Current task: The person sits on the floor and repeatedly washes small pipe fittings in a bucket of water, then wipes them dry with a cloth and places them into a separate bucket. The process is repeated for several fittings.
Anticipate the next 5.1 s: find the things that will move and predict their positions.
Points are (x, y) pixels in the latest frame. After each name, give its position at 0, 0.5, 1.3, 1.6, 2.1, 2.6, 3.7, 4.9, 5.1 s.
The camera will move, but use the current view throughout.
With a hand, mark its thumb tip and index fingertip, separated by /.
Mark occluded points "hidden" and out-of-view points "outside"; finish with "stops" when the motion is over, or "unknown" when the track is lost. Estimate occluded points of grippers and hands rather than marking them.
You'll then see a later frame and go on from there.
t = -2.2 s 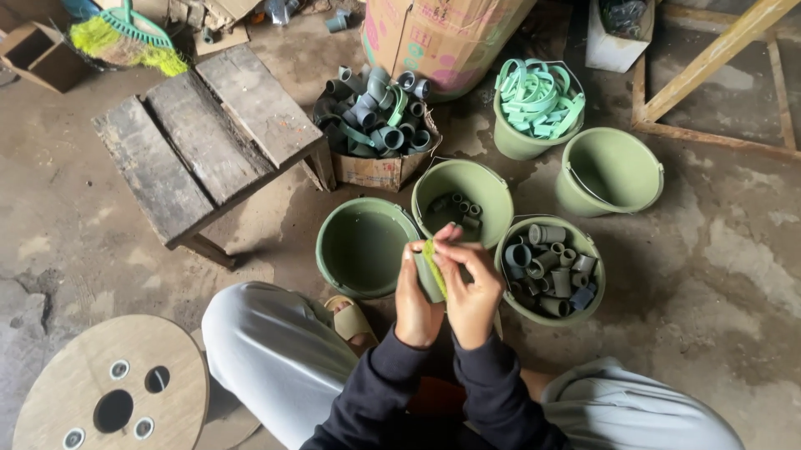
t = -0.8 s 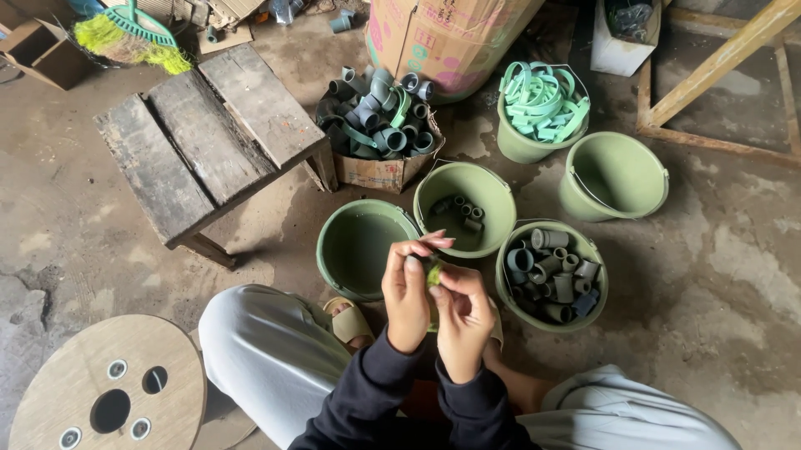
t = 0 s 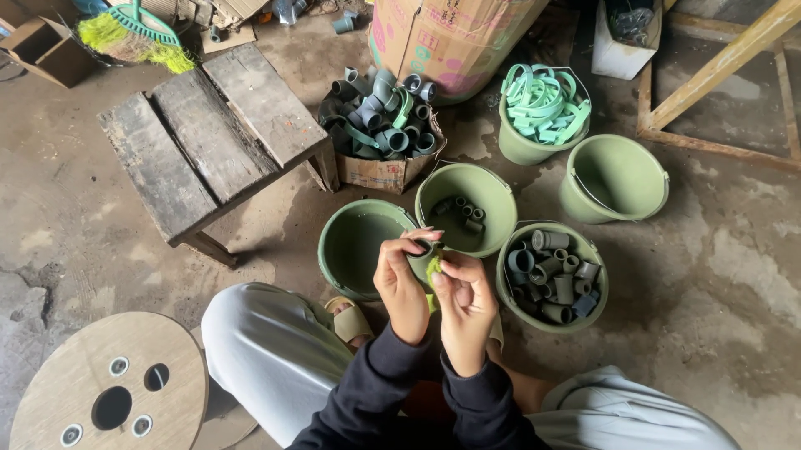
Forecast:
gray-green pipe coupling: (422, 261) (418, 270) (408, 263) (430, 286) (427, 276) (445, 284) (409, 296) (442, 273) (443, 269)
lime green and dark cloth: (434, 275) (431, 284) (422, 287) (446, 289) (437, 297) (465, 267) (428, 298) (421, 315) (430, 310)
left hand: (390, 248)/(422, 255) (389, 244)/(417, 239) (371, 238)/(405, 253) (397, 251)/(435, 281) (363, 266)/(407, 267) (414, 272)/(448, 274) (376, 245)/(417, 245) (423, 287)/(429, 259) (422, 282)/(428, 257)
right hand: (436, 273)/(441, 266) (439, 274)/(440, 267) (426, 294)/(427, 281) (453, 261)/(450, 259) (434, 293)/(456, 282) (471, 272)/(471, 265) (404, 318)/(453, 239) (444, 280)/(471, 242) (442, 281)/(477, 245)

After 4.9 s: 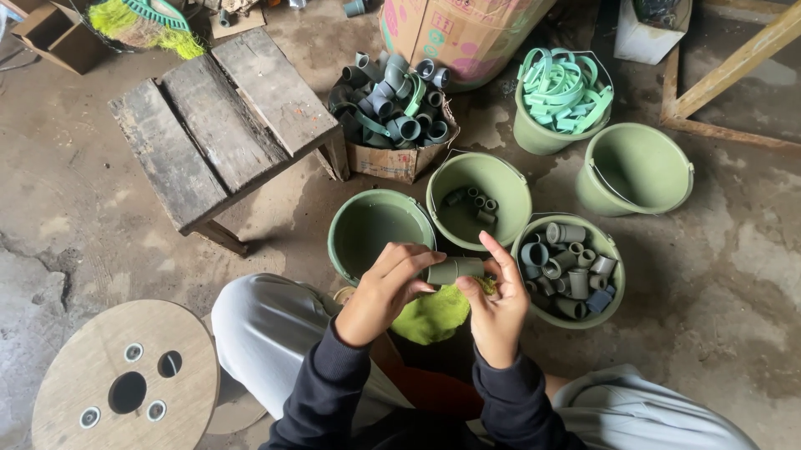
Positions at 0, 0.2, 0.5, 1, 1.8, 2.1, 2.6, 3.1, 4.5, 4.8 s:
gray-green pipe coupling: (456, 270) (457, 266) (456, 265) (464, 265) (461, 264) (457, 268) (462, 267) (421, 253) (444, 275) (449, 267)
lime green and dark cloth: (433, 312) (442, 307) (471, 269) (442, 307) (438, 300) (452, 296) (447, 299) (439, 292) (452, 310) (461, 286)
left hand: (436, 286)/(442, 256) (434, 280)/(442, 254) (436, 262)/(429, 263) (445, 284)/(450, 252) (438, 270)/(451, 253) (430, 261)/(433, 258) (449, 283)/(454, 258) (410, 263)/(425, 240) (423, 275)/(416, 245) (437, 281)/(427, 259)
right hand: (457, 277)/(485, 238) (455, 278)/(492, 241) (444, 284)/(488, 245) (460, 279)/(493, 238) (467, 267)/(481, 243) (452, 285)/(494, 258) (480, 263)/(485, 241) (442, 297)/(469, 243) (468, 304)/(491, 261) (465, 284)/(490, 242)

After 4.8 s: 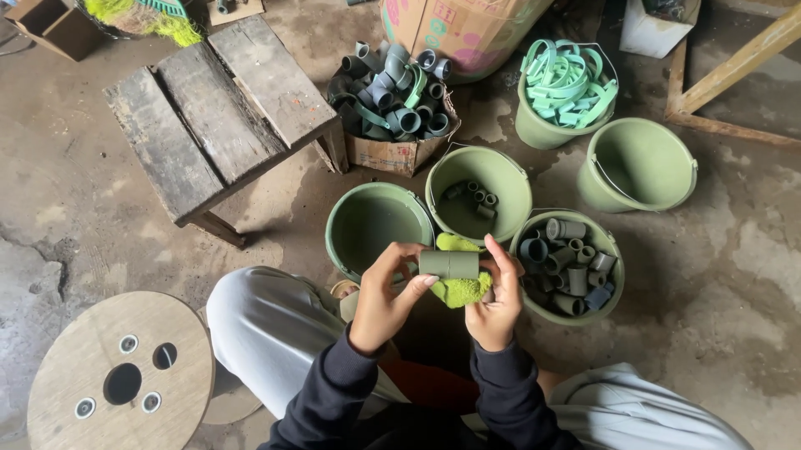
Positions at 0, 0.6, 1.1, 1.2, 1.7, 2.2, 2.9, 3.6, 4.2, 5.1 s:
gray-green pipe coupling: (448, 264) (452, 262) (459, 268) (462, 268) (454, 262) (460, 255) (466, 259) (461, 253) (454, 259) (475, 260)
lime green and dark cloth: (459, 283) (459, 289) (452, 301) (452, 308) (463, 281) (458, 295) (453, 299) (456, 285) (471, 268) (490, 270)
left hand: (435, 277)/(426, 255) (425, 260)/(429, 269) (445, 291)/(434, 264) (445, 293)/(440, 264) (439, 273)/(435, 255) (448, 284)/(433, 228) (451, 278)/(449, 249) (445, 267)/(443, 239) (424, 247)/(431, 263) (468, 283)/(458, 255)
right hand: (464, 280)/(490, 239) (471, 277)/(485, 247) (483, 280)/(502, 236) (487, 283)/(507, 232) (462, 273)/(486, 246) (479, 279)/(499, 240) (490, 264)/(504, 222) (470, 267)/(500, 225) (471, 274)/(495, 237) (499, 269)/(514, 239)

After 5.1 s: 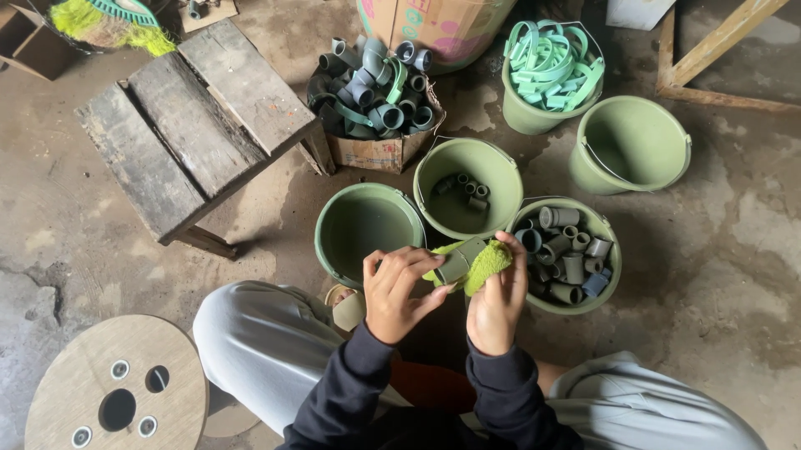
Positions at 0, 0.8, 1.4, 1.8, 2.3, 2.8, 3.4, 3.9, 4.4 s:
gray-green pipe coupling: (461, 261) (537, 239) hidden hidden hidden hidden hidden hidden hidden
lime green and dark cloth: (482, 266) (557, 289) (553, 284) (552, 291) stops
small gray pipe fitting: (477, 204) (477, 204) (477, 204) (477, 204) (463, 208) (447, 179) (356, 262) (375, 247) (356, 241)
left hand: (454, 287)/(442, 259) (521, 248)/(526, 245) (529, 243)/(531, 239) (459, 198)/(459, 197) (449, 182)/(448, 196) (431, 166)/(434, 173) (342, 258)/(336, 261) (364, 238)/(359, 229) (348, 233)/(345, 231)
right hand: (487, 268)/(501, 236) (600, 288)/(624, 270) (585, 289)/(606, 271) (483, 209)/(489, 198) (464, 218)/(479, 214) (460, 196)/(460, 182) (370, 265)/(360, 252) (381, 249)/(379, 239) (384, 235)/(384, 244)

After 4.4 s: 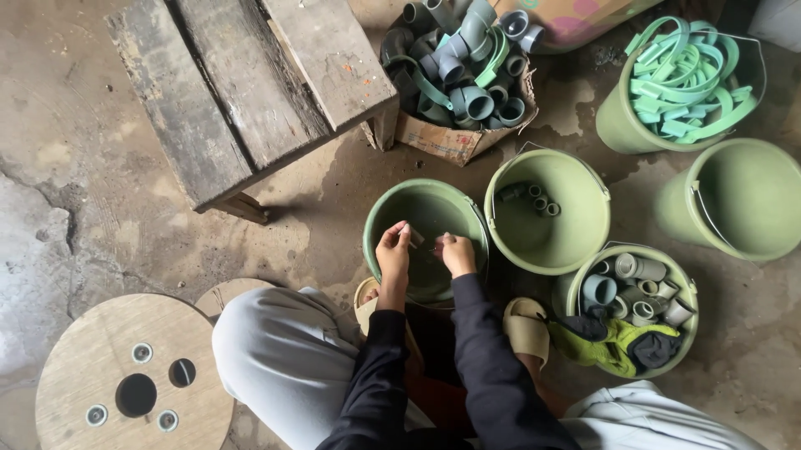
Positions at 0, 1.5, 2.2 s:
left hand: (407, 226)/(402, 222) (420, 232)/(420, 234) (414, 224)/(411, 236)
right hand: (442, 233)/(438, 240) (428, 227)/(430, 241) (420, 238)/(430, 235)

